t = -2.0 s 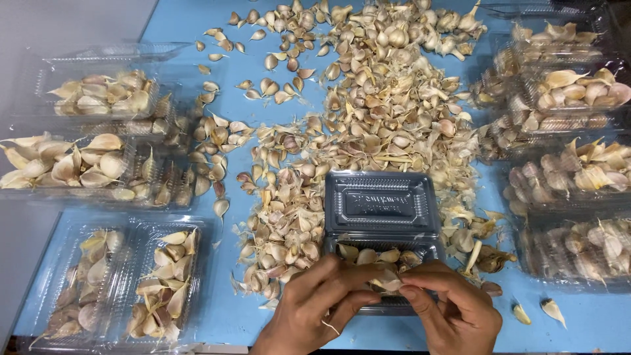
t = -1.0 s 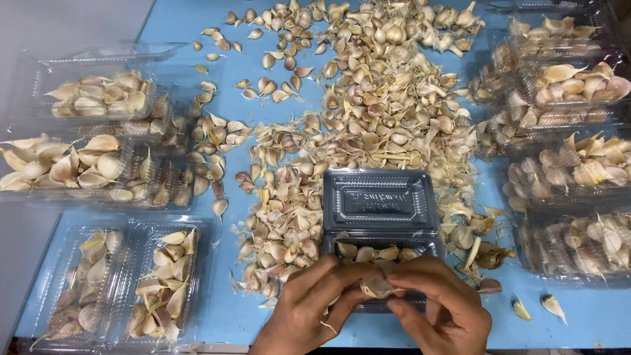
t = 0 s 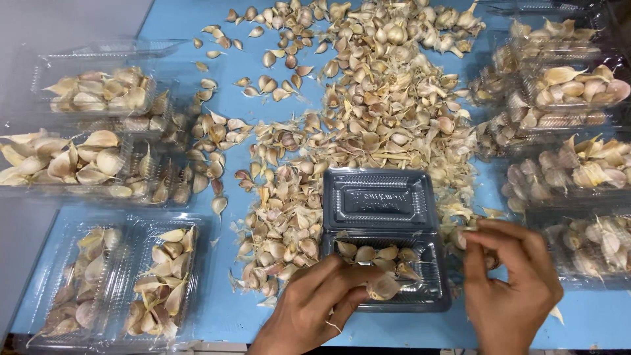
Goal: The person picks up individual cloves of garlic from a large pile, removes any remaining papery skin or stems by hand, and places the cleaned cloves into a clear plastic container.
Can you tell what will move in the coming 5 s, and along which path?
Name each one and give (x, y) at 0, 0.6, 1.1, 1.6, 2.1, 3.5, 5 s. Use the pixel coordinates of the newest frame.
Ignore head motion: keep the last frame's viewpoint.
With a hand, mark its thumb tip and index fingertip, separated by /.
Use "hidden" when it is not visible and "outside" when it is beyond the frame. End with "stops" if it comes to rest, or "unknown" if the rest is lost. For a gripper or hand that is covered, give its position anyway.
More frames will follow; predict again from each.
pinkish garlic clove: (383, 287) (384, 284) (406, 281) hidden hidden (405, 279) (405, 279)
white garlic clove with thin stem: hidden hidden (328, 261) (355, 280) (387, 264) (396, 260) (421, 271)
left hand: (366, 290)/(378, 270) (378, 299)/(368, 276) (334, 267)/(343, 257) (357, 283)/(368, 258) (335, 261)/(340, 254) (343, 263)/(343, 262) (309, 249)/(327, 234)
right hand: (473, 233)/(466, 228) (407, 279)/(404, 272) (423, 287)/(413, 274) (380, 302)/(383, 277) (407, 269)/(409, 262) (417, 267)/(423, 260) (425, 293)/(427, 275)

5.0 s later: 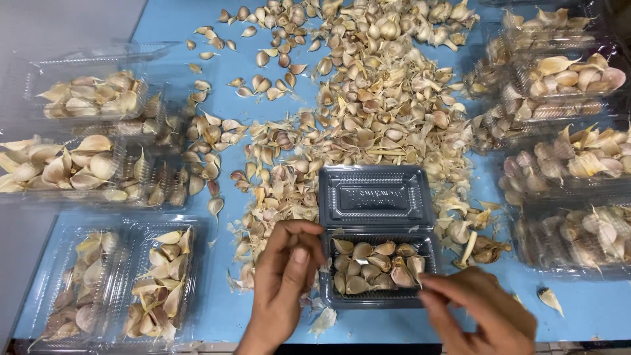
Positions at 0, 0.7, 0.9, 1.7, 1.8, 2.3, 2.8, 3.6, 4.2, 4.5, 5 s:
small garlic clove: hidden hidden (333, 301) (400, 264) (397, 266) (392, 274) (425, 244) hidden hidden hidden hidden
left hand: (302, 249)/(321, 233) (304, 264)/(347, 223) (323, 258)/(341, 223) (332, 240)/(328, 212) (359, 265)/(351, 236) (381, 276)/(386, 263) (337, 235)/(325, 210) (336, 230)/(321, 193) (341, 235)/(330, 201) (326, 200)/(319, 168) (314, 187)/(322, 175)
right hand: (420, 290)/(422, 272) (330, 295)/(326, 282) (330, 302)/(337, 297) (404, 275)/(411, 256) (399, 277)/(409, 262) (398, 282)/(406, 263) (430, 253)/(434, 242) (430, 237)/(437, 211) (429, 237)/(436, 212) (425, 234)/(432, 209) (424, 235)/(430, 212)

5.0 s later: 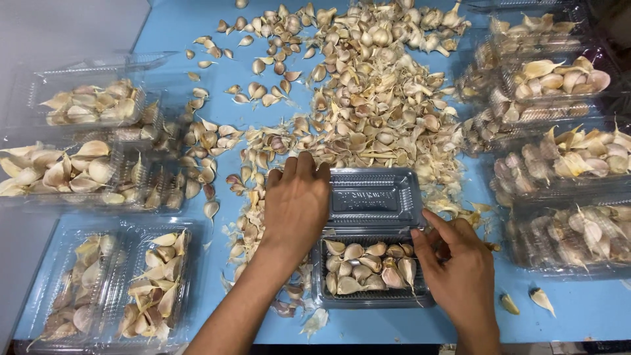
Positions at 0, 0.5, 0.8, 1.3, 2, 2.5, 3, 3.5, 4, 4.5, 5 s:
left hand: (309, 188)/(316, 177) (302, 186)/(319, 172) (309, 182)/(321, 169) (313, 173)/(323, 175) (334, 203)/(337, 202) (334, 196)/(330, 193) (341, 194)/(339, 194) (314, 201)/(354, 185) (372, 210)/(357, 206) (382, 231)/(367, 234) (379, 224)/(364, 228)
right hand: (417, 235)/(423, 212) (417, 234)/(424, 211) (416, 235)/(423, 211) (422, 233)/(430, 207) (433, 225)/(455, 191) (439, 222)/(438, 228) (443, 207)/(441, 194) (435, 214)/(428, 201) (440, 217)/(445, 206) (442, 230)/(443, 222) (429, 237)/(426, 230)

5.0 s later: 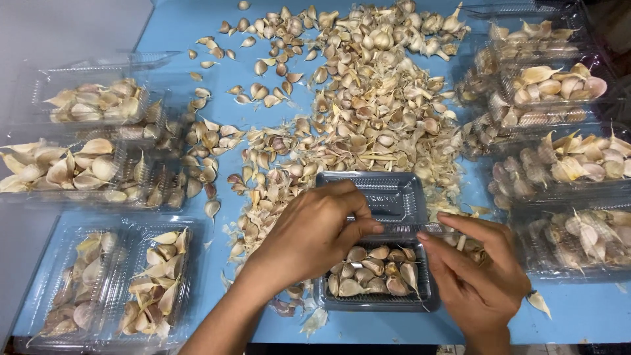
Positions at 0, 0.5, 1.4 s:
left hand: (378, 226)/(364, 230) (374, 187)/(368, 176) (333, 225)/(330, 233)

